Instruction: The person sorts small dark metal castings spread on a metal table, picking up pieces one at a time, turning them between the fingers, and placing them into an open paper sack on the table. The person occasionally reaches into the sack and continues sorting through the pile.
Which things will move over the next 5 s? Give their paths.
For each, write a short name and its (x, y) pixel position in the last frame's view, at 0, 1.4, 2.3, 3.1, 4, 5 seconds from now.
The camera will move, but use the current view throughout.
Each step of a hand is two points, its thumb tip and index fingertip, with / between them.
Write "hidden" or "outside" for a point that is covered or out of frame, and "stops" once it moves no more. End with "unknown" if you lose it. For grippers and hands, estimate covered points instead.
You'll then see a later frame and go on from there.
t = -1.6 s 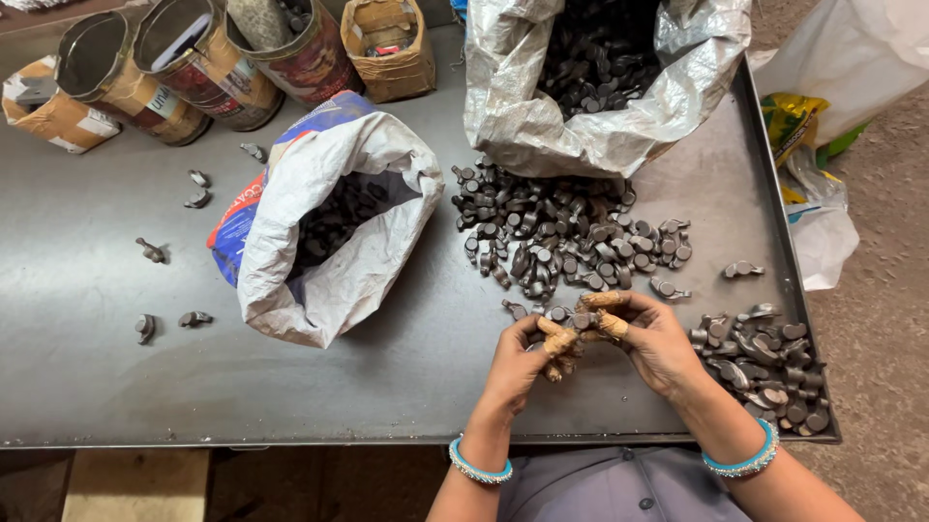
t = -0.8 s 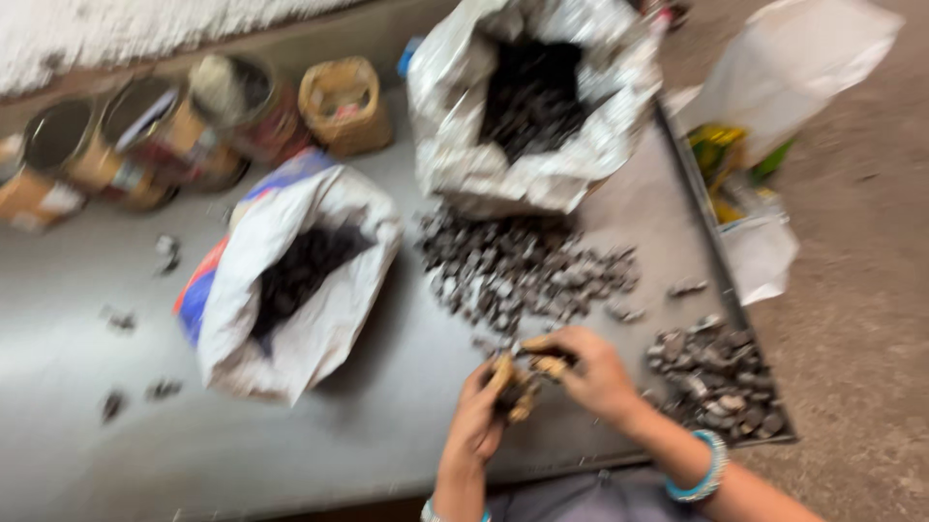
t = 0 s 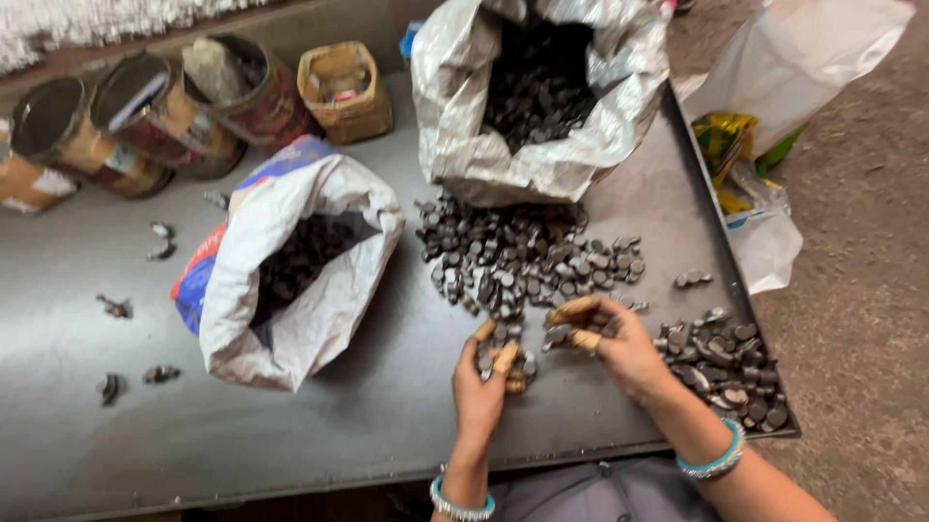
handful of dark metal castings: (502, 362) (400, 365) (533, 411) (522, 383) (491, 361) (521, 382)
small dark metal casting: hidden hidden hidden hidden (550, 375) (544, 349)
left hand: (511, 347)/(494, 322) (377, 336)/(396, 315) (544, 383)/(545, 394) (538, 370)/(527, 359) (503, 336)/(507, 332) (524, 346)/(542, 355)
right hand: (566, 333)/(561, 307) (508, 357)/(521, 308) (578, 388)/(562, 346) (573, 366)/(556, 338) (571, 392)/(559, 369) (558, 334)/(544, 337)

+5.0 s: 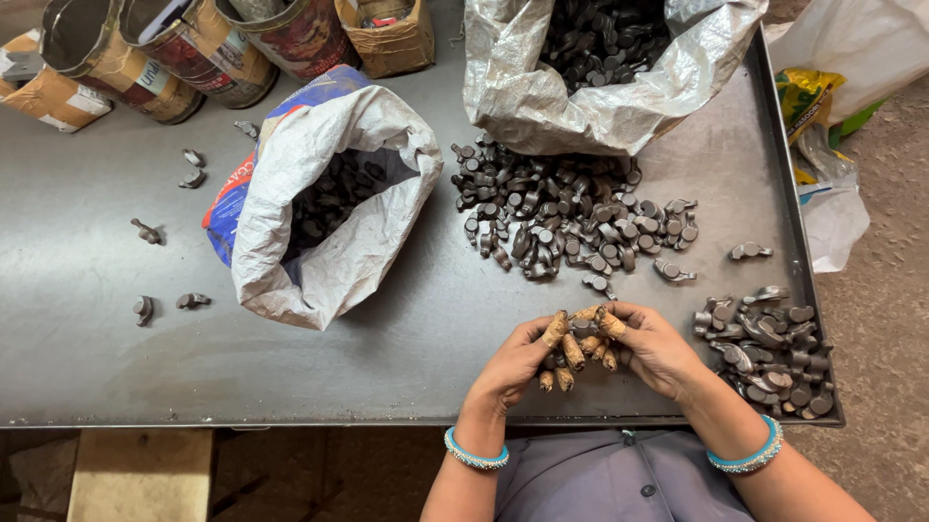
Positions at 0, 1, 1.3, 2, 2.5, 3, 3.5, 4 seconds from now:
handful of dark metal castings: (555, 358) (542, 367) (542, 364) (500, 303) (513, 342) (542, 351) (529, 350) (481, 340)
small dark metal casting: hidden hidden hidden hidden (577, 328) (569, 326) (549, 342) hidden
left hand: (561, 322)/(579, 332) (549, 320)/(563, 348) (541, 314)/(558, 346) (526, 293)/(515, 265) (550, 341)/(546, 322) (548, 325)/(551, 336) (517, 311)/(541, 335) (472, 312)/(491, 319)
right hand: (599, 314)/(583, 315) (586, 315)/(571, 331) (580, 328)/(575, 332) (589, 327)/(569, 307) (588, 317)/(590, 299) (582, 316)/(573, 293) (561, 325)/(555, 309) (545, 319)/(539, 294)

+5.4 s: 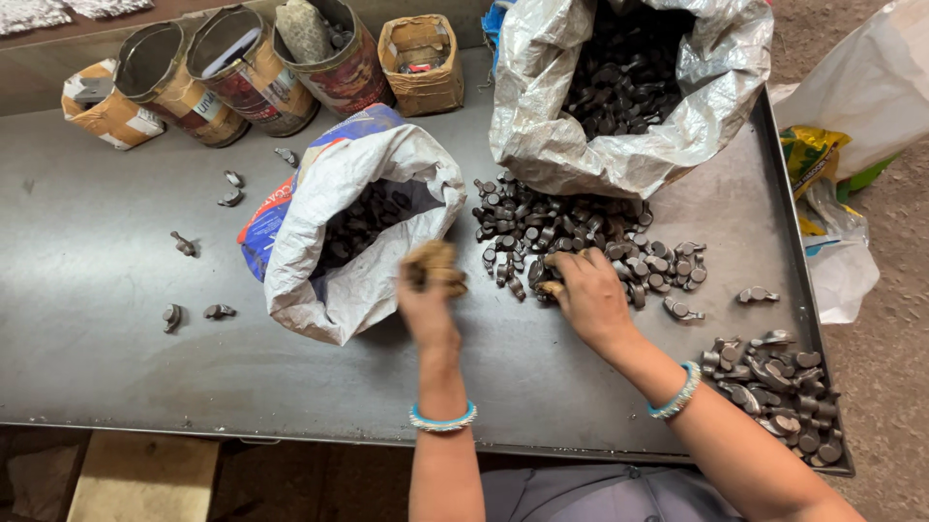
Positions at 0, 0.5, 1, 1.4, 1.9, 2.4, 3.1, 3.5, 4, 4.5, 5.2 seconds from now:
small dark metal casting: hidden (584, 319) (609, 356) (607, 359) (576, 374) hidden hidden hidden hidden hidden hidden
small dark metal casting: hidden hidden hidden hidden hidden (582, 329) (625, 361) (623, 367) (475, 296) hidden hidden
small dark metal casting: hidden hidden hidden hidden hidden hidden hidden hidden hidden (610, 344) (619, 363)
left hand: (443, 251)/(437, 242) (552, 328)/(523, 282) (596, 372)/(585, 348) (587, 368)/(583, 353) (563, 350)/(578, 352) (539, 328)/(516, 308) (589, 358)/(575, 342) (599, 373)/(595, 357) (471, 306)/(481, 301) (577, 360)/(566, 342) (595, 369)/(595, 365)
right hand: (555, 282)/(546, 257) (599, 323)/(598, 305) (627, 356)/(622, 333) (623, 360)/(615, 340) (593, 372)/(595, 354) (583, 342)/(582, 309) (632, 368)/(631, 332) (631, 376)/(624, 342) (619, 376)/(611, 342) (613, 353)/(604, 330) (639, 357)/(626, 341)

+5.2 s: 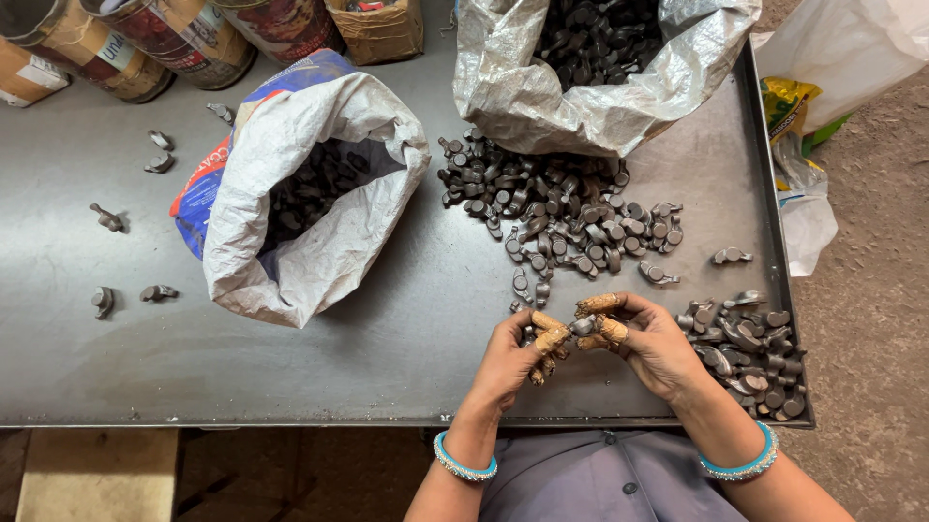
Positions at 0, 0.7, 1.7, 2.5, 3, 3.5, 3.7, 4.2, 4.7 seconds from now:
small dark metal casting: (584, 326) (545, 340) (504, 313) hidden hidden hidden hidden hidden hidden
small dark metal casting: hidden hidden (554, 297) (560, 322) hidden hidden hidden hidden hidden
small dark metal casting: hidden hidden hidden hidden hidden (560, 318) (568, 325) (586, 319) (605, 320)
left hand: (559, 334)/(559, 329) (524, 320)/(537, 326) (475, 303)/(479, 310) (525, 317)/(522, 317) (358, 277)/(389, 251) (509, 317)/(508, 303) (510, 314)/(505, 299) (516, 315)/(505, 314) (552, 318)/(556, 313)
right hand: (603, 320)/(590, 304) (561, 333)/(560, 334) (557, 307)/(559, 272) (566, 332)/(570, 292) (559, 300)/(509, 269) (574, 326)/(575, 299) (584, 330)/(581, 311) (605, 337)/(591, 308) (615, 333)/(633, 302)

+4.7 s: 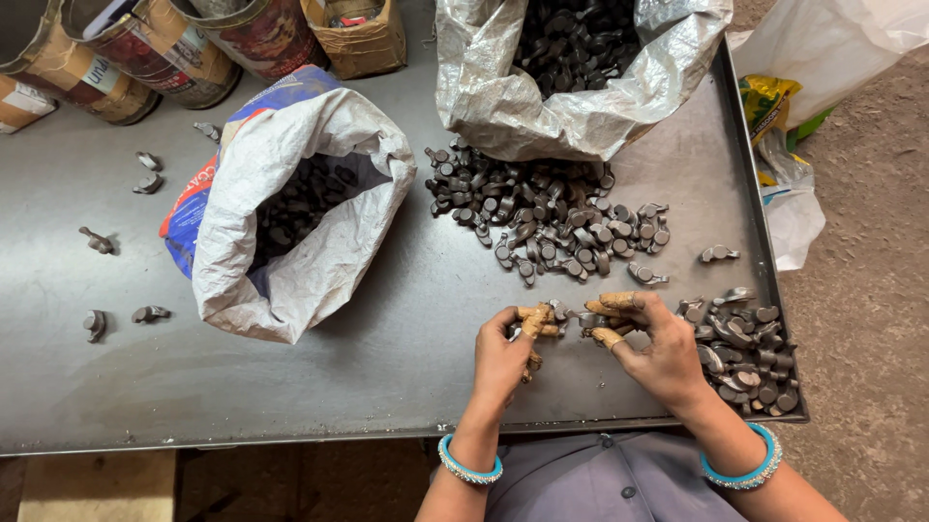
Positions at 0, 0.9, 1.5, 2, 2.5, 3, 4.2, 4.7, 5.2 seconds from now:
small dark metal casting: hidden hidden hidden (575, 299) (572, 300) (573, 297) (590, 322) (587, 340) (588, 339)
small dark metal casting: hidden hidden hidden hidden hidden (407, 227) (491, 265) stops
left hand: (538, 320)/(542, 315) (496, 310)/(491, 297) (409, 267)/(410, 281) (395, 268)/(355, 271) (369, 218)/(331, 226) (425, 244)/(395, 227) (565, 315)/(561, 291) (560, 323)/(556, 308) (564, 330)/(561, 323)
right hand: (600, 333)/(615, 301) (584, 326)/(563, 292) (580, 300)/(578, 252) (584, 308)/(575, 284) (588, 303)/(571, 279) (587, 300)/(569, 277) (608, 330)/(618, 305) (595, 342)/(599, 317) (598, 352)/(610, 322)

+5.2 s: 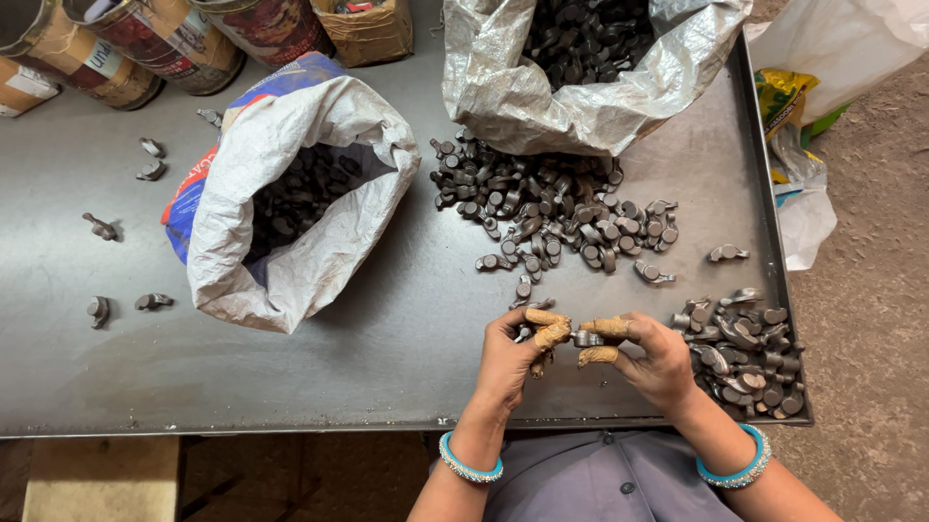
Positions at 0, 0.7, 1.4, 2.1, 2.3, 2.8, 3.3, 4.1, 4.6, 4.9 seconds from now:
small dark metal casting: hidden hidden (537, 309) (573, 323) (519, 332) hidden hidden hidden hidden hidden
small dark metal casting: hidden hidden (516, 291) (516, 291) (516, 291) (521, 300) (601, 321) (599, 330) (591, 329) (581, 338)
left hand: (562, 330)/(560, 323) (561, 346)/(555, 342) (481, 293)/(483, 282) (556, 337)/(548, 333) (520, 328)/(518, 328) (487, 275)/(467, 248) (513, 292)/(501, 270) (523, 330)/(522, 304) (544, 329)/(552, 326) (560, 332)/(560, 314)
right hand: (597, 352)/(609, 323) (585, 356)/(587, 325) (545, 321)/(538, 293) (583, 336)/(576, 307) (571, 336)/(565, 310) (537, 310)/(520, 286) (620, 314)/(583, 300) (614, 335)/(597, 312) (605, 345)/(606, 308) (588, 353)/(594, 306)

